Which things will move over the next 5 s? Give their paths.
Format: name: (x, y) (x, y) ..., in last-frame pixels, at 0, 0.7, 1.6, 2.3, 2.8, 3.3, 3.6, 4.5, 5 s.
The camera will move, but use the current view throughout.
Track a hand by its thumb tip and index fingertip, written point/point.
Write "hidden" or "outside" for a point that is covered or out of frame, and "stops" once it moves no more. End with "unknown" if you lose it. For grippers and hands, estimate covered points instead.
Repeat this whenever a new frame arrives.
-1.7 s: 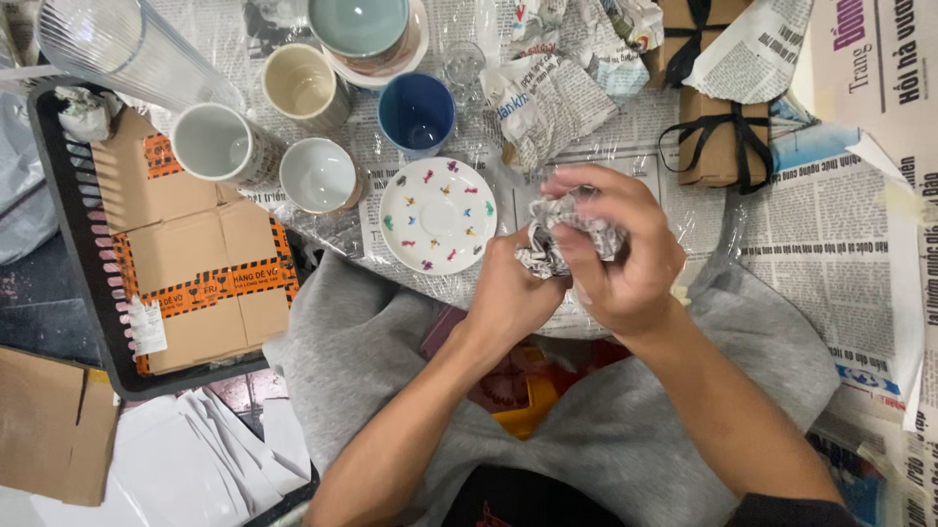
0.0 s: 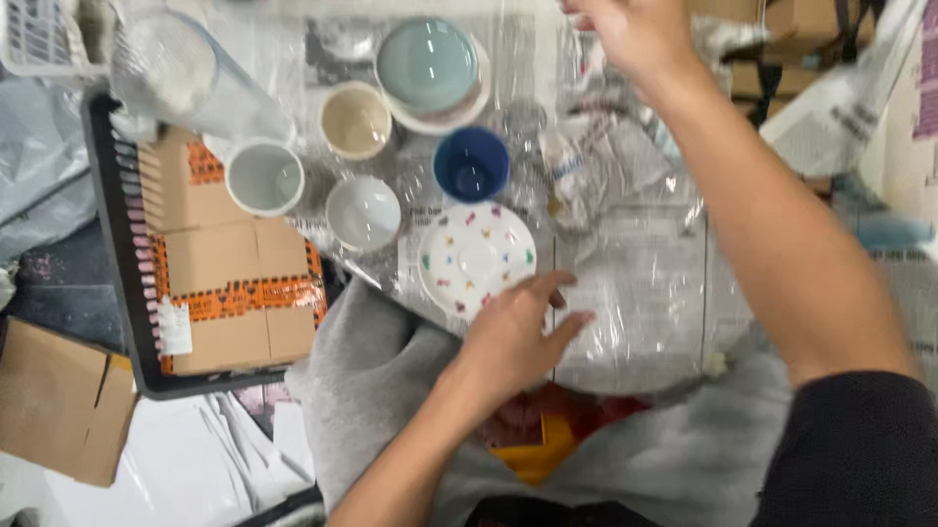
green, yellow and red printed newspaper sheet: hidden (640, 299) (577, 272) (584, 272) (589, 251) (601, 219) (606, 216) (600, 223) (597, 226)
small clear glass: (520, 124) (520, 124) (520, 124) (561, 109) (698, 127) (593, 287) (592, 286) (602, 294) hidden
newspaper sheet with blue lettering and photo: (601, 161) (659, 206) (699, 158) (780, 131) stops
left hand: (586, 318)/(567, 282) (593, 252)/(577, 200) (545, 295)/(530, 212) (521, 289)/(520, 212) (520, 266)/(531, 196) (535, 253)/(547, 190) (544, 265)/(528, 198) (576, 341)/(545, 219) (563, 276)/(543, 228)
right hand: (587, 26)/(578, 1) (657, 284)/(671, 281) (683, 243)/(725, 184) (534, 136)/(546, 67) (627, 122)/(641, 80) (586, 306)/(578, 260) (587, 321)/(581, 279) (587, 294)/(580, 262) (614, 319)/(623, 301)

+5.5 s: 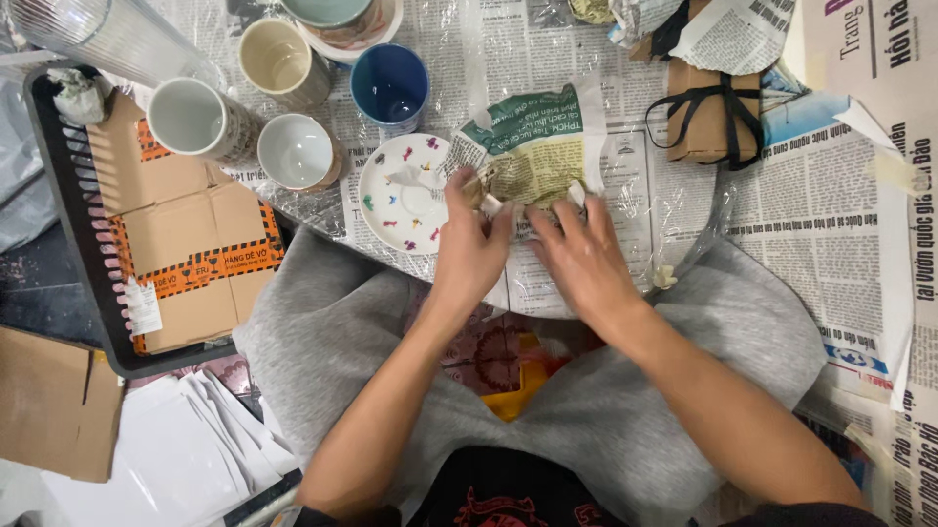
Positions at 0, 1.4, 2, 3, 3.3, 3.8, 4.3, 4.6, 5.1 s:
green, yellow and red printed newspaper sheet: (531, 158) (522, 198) (560, 213) (568, 224) (574, 235) (552, 246) (557, 239) (564, 254) (538, 250)
left hand: (502, 210)/(469, 170) (478, 198)/(507, 193) (548, 249)/(538, 212) (502, 227)/(540, 186) (512, 270)/(547, 207) (513, 254)/(527, 228) (519, 243)/(553, 219) (572, 275)/(574, 238) (529, 219)/(527, 234)
right hand: (532, 248)/(531, 208) (568, 268)/(625, 180) (603, 243)/(586, 217) (599, 238)/(597, 207) (593, 247)/(592, 215) (571, 258)/(581, 225) (586, 249)/(590, 243) (596, 237)/(589, 236) (542, 284)/(552, 239)

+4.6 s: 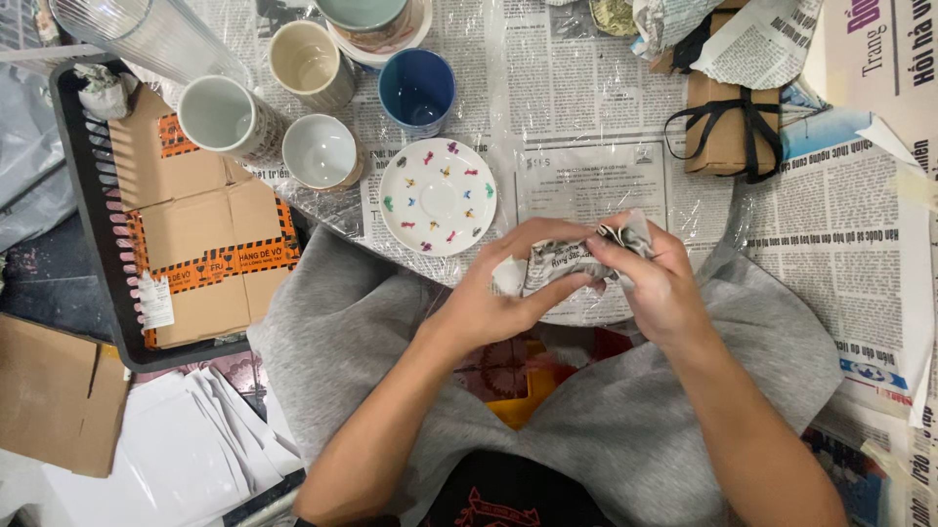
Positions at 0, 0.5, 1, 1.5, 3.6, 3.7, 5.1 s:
green, yellow and red printed newspaper sheet: (569, 259) (543, 255) (560, 239) (557, 269) hidden (587, 11) (587, 11)
newspaper sheet with blue lettering and photo: (668, 21) (668, 21) (668, 21) (668, 21) (668, 21) outside (556, 233)
left hand: (577, 282)/(580, 244) (534, 224)/(531, 239) (516, 210)/(544, 212) (522, 277)/(541, 237) (578, 237)/(575, 196) (576, 244)/(571, 201) (543, 252)/(540, 177)
right hand: (601, 242)/(594, 240) (547, 289)/(557, 244) (597, 226)/(598, 243) (590, 253)/(590, 252) unknown

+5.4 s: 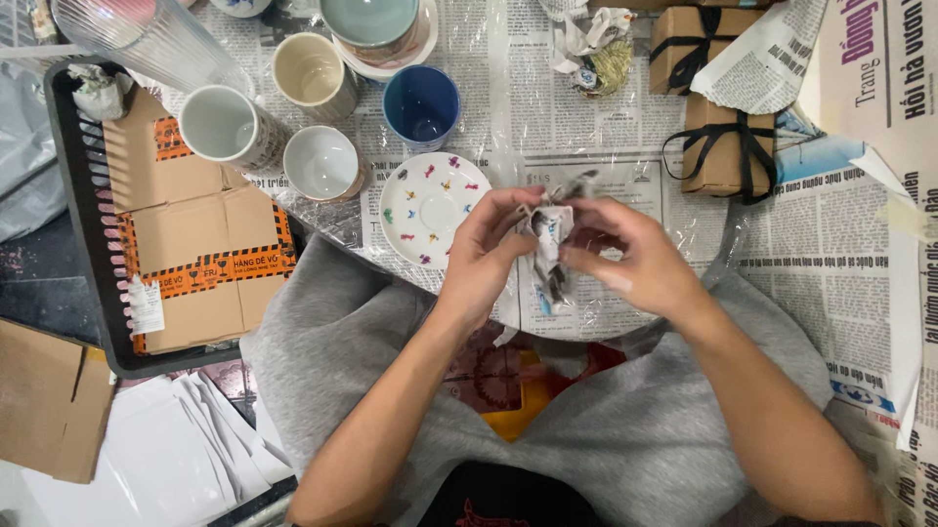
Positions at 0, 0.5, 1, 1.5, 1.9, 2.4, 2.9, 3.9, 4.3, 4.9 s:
newspaper sheet with blue lettering and photo: (551, 237) (565, 225) (583, 232) (588, 230) (579, 260) (565, 254) (572, 265) (605, 260) (572, 296) (607, 286)
pale blue-green dish: (368, 12) (368, 12) (368, 12) (368, 12) (368, 12) outside (568, 202) hidden hidden hidden
left hand: (530, 242)/(531, 200) (504, 236)/(485, 194) (506, 225)/(501, 213) (517, 227)/(464, 157) (496, 229)/(472, 148) (488, 225)/(491, 190) (478, 227)/(462, 169) (555, 271)/(580, 246) (548, 266)/(555, 241) (557, 250)/(555, 219)
right hand: (564, 259)/(559, 212) (617, 205)/(640, 152) (654, 196)/(632, 142) (623, 157)/(645, 115) (446, 50)/(419, 8) (420, 27)/(413, 5) (598, 238)/(589, 218) (591, 206)/(579, 189) (566, 263)/(556, 250) (591, 239)/(584, 216)

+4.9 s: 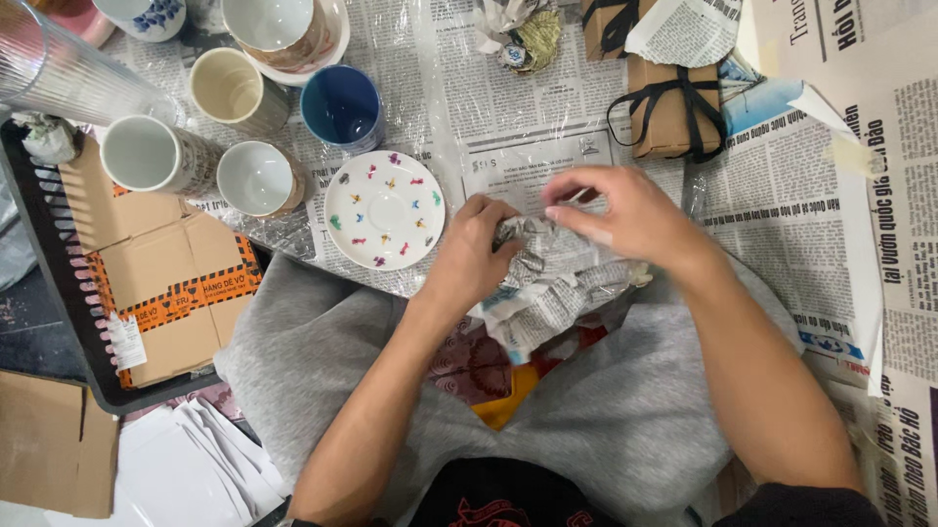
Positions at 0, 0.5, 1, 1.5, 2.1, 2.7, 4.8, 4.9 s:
newspaper sheet with blue lettering and photo: (554, 278) (551, 276) (553, 259) (489, 239) (489, 223) (495, 225) outside outside
left hand: (520, 244)/(514, 213) (517, 237)/(516, 206) (520, 227)/(530, 195) (483, 227)/(510, 225) (481, 233)/(482, 181) (466, 236)/(500, 182) (520, 247)/(522, 221) (523, 254)/(524, 225)
right hand: (551, 230)/(545, 208) (557, 229)/(554, 224) (537, 223)/(573, 206) (529, 281)/(530, 271) (497, 287)/(493, 225) (511, 296)/(500, 242) outside outside

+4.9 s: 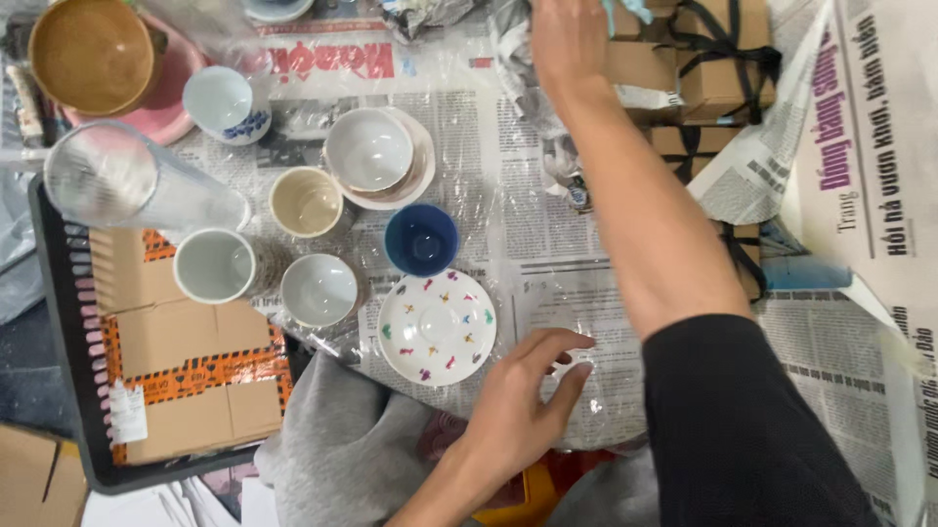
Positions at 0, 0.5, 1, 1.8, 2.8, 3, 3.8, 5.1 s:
flattened cardboard with orange tape: (193, 334) (193, 334) (193, 334) (191, 332) (188, 331) (186, 331) (172, 314) (172, 314)
bunch of crumpled newspaper: hidden hidden hidden (258, 443) (257, 452) (242, 463) (430, 483) (643, 315)
left hand: (588, 369)/(589, 339) (535, 418)/(529, 370) (197, 486)/(186, 470) (125, 470)/(110, 449) (129, 464)/(111, 441) (132, 464)/(114, 441) (164, 519)/(139, 466) (514, 326)/(514, 302)
right hand: (551, 4)/(556, 2) (530, 179)/(513, 169) (218, 448)/(219, 417) (302, 452)/(281, 433) (249, 430)/(228, 426) (262, 450)/(235, 443) (496, 474)/(450, 378) (740, 270)/(720, 242)

